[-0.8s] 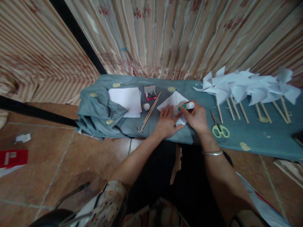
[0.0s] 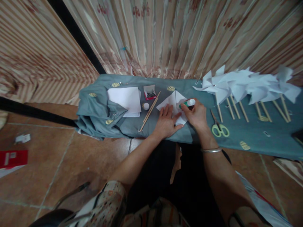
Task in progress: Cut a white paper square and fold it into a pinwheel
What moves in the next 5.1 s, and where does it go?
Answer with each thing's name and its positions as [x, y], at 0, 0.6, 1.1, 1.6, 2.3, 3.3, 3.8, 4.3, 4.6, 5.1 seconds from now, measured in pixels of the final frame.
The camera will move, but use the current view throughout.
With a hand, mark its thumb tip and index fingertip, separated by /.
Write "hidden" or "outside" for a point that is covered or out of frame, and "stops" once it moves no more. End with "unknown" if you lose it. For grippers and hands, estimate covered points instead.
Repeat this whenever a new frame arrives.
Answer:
green and white glue stick: [188, 103] [186, 103] [197, 98] [206, 97] hidden [194, 101] [185, 104] [174, 111] [174, 111] [171, 115]
white glue stick cap: [146, 106] [146, 106] [146, 106] [146, 106] [146, 106] [147, 106] [148, 105] [159, 113] [159, 112] [161, 115]
slit white paper square for a pinwheel: [175, 106] [175, 106] [176, 106] [176, 108] [177, 108] [184, 111] stops
left hand: [183, 126]/[181, 114] [183, 126]/[181, 113] [182, 126]/[180, 114] [155, 114]/[156, 102] [176, 123]/[177, 114] [161, 114]/[162, 102] [151, 109]/[151, 101] [160, 114]/[158, 111] [161, 114]/[159, 111] [164, 118]/[160, 112]
right hand: [182, 104]/[184, 105] [180, 104]/[183, 105] [197, 94]/[196, 99] [209, 90]/[206, 97] unknown

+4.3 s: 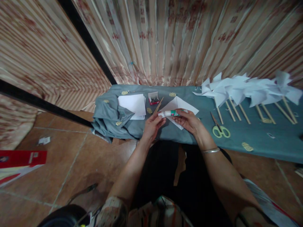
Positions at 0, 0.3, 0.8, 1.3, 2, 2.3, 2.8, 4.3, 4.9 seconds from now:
green and white glue stick: [175, 113] [174, 113] [172, 116] [164, 118] [150, 114] stops
white glue stick cap: [161, 115] [161, 115] [163, 117] [157, 121] [146, 122] stops
left hand: [163, 116]/[161, 113] [163, 116]/[161, 113] [165, 119]/[162, 114] [161, 122]/[159, 117] [164, 125]/[165, 119] [176, 125]/[177, 124] stops
right hand: [174, 111]/[176, 111] [173, 112]/[175, 111] [171, 115]/[173, 113] [166, 118]/[166, 116] [192, 107]/[191, 107] [191, 112]/[188, 112] [186, 126]/[182, 123] [181, 121]/[177, 120] [182, 124]/[175, 119]

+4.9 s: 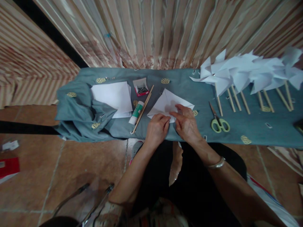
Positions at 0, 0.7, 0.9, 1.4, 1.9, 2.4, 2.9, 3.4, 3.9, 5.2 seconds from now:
slit white paper square for a pinwheel: [170, 109] [171, 110] [170, 110] [176, 113] [175, 115] [176, 114] [177, 116] [176, 115] stops
left hand: [169, 121]/[171, 119] [170, 123]/[170, 121] [169, 123]/[170, 121] [165, 120]/[168, 117] [179, 137]/[180, 130] [178, 131]/[177, 131] [177, 132]/[177, 132] [176, 132]/[179, 129] stops
right hand: [177, 120]/[168, 114] [186, 109]/[179, 102] [188, 104]/[184, 99] [192, 112]/[190, 110] [190, 123]/[190, 117] [197, 122]/[191, 118] [185, 125]/[183, 124] [179, 121]/[178, 122] [178, 121]/[179, 123] [178, 125]/[173, 120]

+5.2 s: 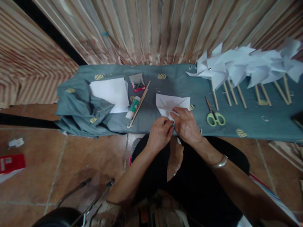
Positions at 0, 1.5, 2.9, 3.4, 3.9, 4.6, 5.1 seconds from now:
left hand: [172, 127]/[174, 124] [157, 118]/[164, 112] [172, 119]/[172, 120] [173, 122]/[174, 120] [173, 124]/[177, 120] [171, 124]/[175, 118] [170, 124]/[173, 118]
right hand: [174, 120]/[169, 115] [189, 109]/[189, 106] [187, 115]/[183, 111] [178, 110]/[178, 110] [178, 108]/[180, 113] [174, 112]/[174, 112] [172, 111]/[172, 112]

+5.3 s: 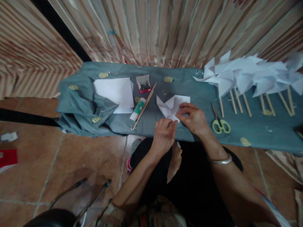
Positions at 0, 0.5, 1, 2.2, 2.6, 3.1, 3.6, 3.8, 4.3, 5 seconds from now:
slit white paper square for a pinwheel: [173, 108] [173, 108] [172, 108] [172, 107] [172, 107] [174, 109] [175, 109] [177, 111] [184, 116] [182, 119]
left hand: [175, 127]/[178, 122] [175, 127]/[177, 123] [175, 126]/[177, 122] [175, 126]/[176, 124] [175, 126]/[176, 127] [173, 127]/[176, 119] [169, 127]/[175, 117] [167, 126]/[173, 116] [169, 117]/[175, 112] [185, 140]/[187, 131]
right hand: [177, 115]/[177, 116] [177, 115]/[176, 115] [177, 115]/[176, 115] [177, 118]/[171, 113] [175, 118]/[169, 114] [188, 107]/[188, 97] [187, 101]/[187, 97] [188, 104]/[189, 101] [201, 119]/[200, 116] [196, 137]/[197, 132]

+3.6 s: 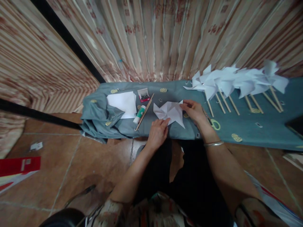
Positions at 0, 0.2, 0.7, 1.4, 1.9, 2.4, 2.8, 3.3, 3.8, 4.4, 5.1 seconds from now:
slit white paper square for a pinwheel: [170, 113] [171, 114] [177, 117] [176, 120] [176, 119] [175, 118] [174, 117] stops
left hand: [166, 127]/[170, 119] [164, 126]/[168, 118] [165, 119]/[170, 115] [180, 137]/[181, 130] [179, 131]/[179, 130] [178, 132]/[179, 125] [176, 133]/[179, 126] stops
right hand: [179, 105]/[180, 103] [179, 107]/[181, 106] [190, 118]/[191, 117] [185, 132]/[189, 130] [189, 126]/[188, 123] [182, 122]/[181, 122] [179, 121]/[178, 122] [178, 121]/[178, 123] [178, 121]/[177, 122] [178, 122]/[173, 120] [178, 126]/[172, 121]

